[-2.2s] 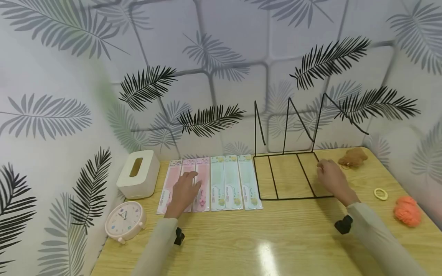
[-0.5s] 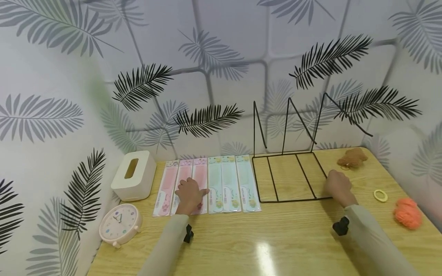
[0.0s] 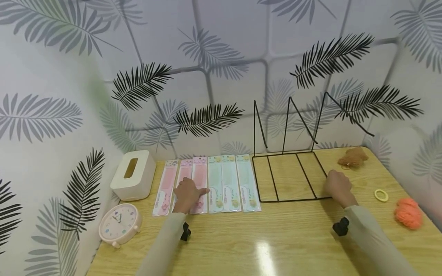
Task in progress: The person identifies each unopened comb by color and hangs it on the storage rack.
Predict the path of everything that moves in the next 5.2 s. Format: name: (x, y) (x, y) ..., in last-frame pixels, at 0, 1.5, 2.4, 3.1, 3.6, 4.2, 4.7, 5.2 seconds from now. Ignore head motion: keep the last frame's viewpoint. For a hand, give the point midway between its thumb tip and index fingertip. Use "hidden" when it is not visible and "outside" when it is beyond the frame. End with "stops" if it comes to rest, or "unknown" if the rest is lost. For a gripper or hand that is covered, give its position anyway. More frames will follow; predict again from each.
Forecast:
packaged pink comb: (200, 184) (220, 155) (260, 178) (262, 179) (266, 177) (281, 180) (305, 176) (307, 176)
left hand: (203, 184) (217, 160) (249, 183) (253, 184) (256, 182) (270, 185) (290, 181) (292, 180)

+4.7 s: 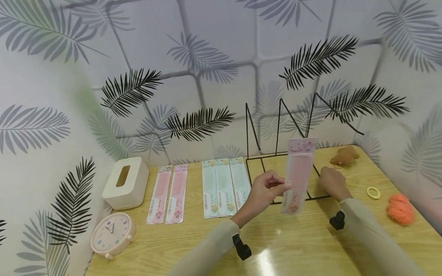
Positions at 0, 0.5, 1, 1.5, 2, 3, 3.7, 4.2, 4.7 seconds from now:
packaged pink comb: (298, 176) (300, 176) (295, 169) (287, 150) (281, 140) (280, 134) stops
left hand: (283, 182) (285, 181) (284, 172) (275, 155) (271, 144) (262, 155) (215, 173) (184, 172) (168, 175)

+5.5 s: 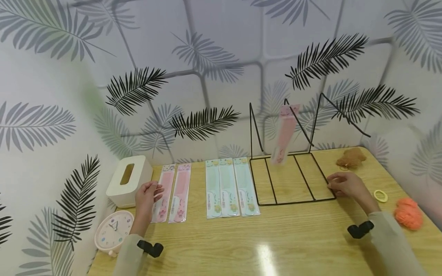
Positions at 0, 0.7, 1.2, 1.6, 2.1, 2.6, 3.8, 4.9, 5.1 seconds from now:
packaged pink comb: (181, 192) (181, 192) (181, 192) (181, 192) (182, 192) (181, 181) (239, 182) (279, 193) (288, 189)
left hand: (163, 178) (162, 178) (178, 185) (186, 189) (186, 195) (183, 180) (234, 182) (269, 186) (276, 185)

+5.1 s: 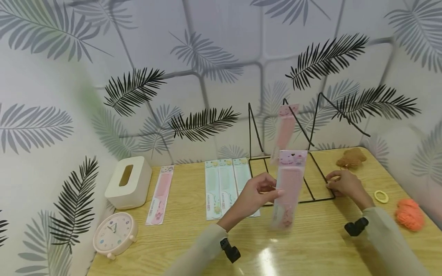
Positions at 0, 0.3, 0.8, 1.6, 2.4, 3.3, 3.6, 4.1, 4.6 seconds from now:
packaged pink comb: (288, 190) (298, 185) (306, 178) (306, 175) (290, 150) (286, 138) stops
left hand: (276, 187) (283, 184) (292, 177) (292, 174) (281, 147) (277, 149) (274, 157) (256, 163) (221, 161)

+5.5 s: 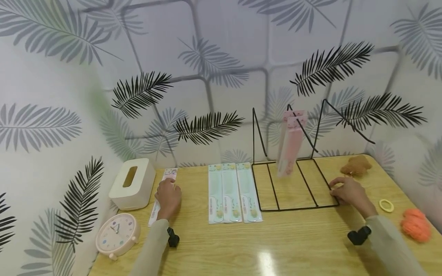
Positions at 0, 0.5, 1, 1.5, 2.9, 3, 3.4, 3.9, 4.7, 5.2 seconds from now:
packaged pink comb: (163, 196) (172, 195) (178, 200) (186, 183) (232, 184) (237, 190) (257, 198) (285, 192) (304, 183) (298, 169)
left hand: (181, 180) (178, 182) (182, 188) (189, 172) (228, 175) (233, 182) (250, 190) (276, 185) (294, 176) (289, 164)

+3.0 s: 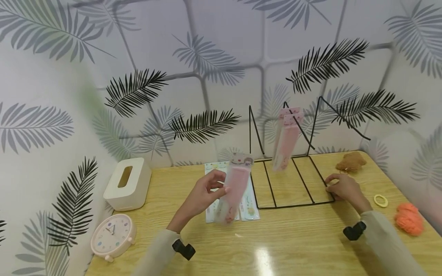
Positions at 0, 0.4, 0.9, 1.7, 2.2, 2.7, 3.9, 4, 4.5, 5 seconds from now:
packaged pink comb: (234, 189) (254, 196) (282, 189) (300, 180) (295, 167) (290, 155) (289, 150) stops
left hand: (229, 180) (247, 188) (273, 183) (290, 174) (285, 162) (281, 151) (252, 165) (248, 166) (222, 175) (210, 184)

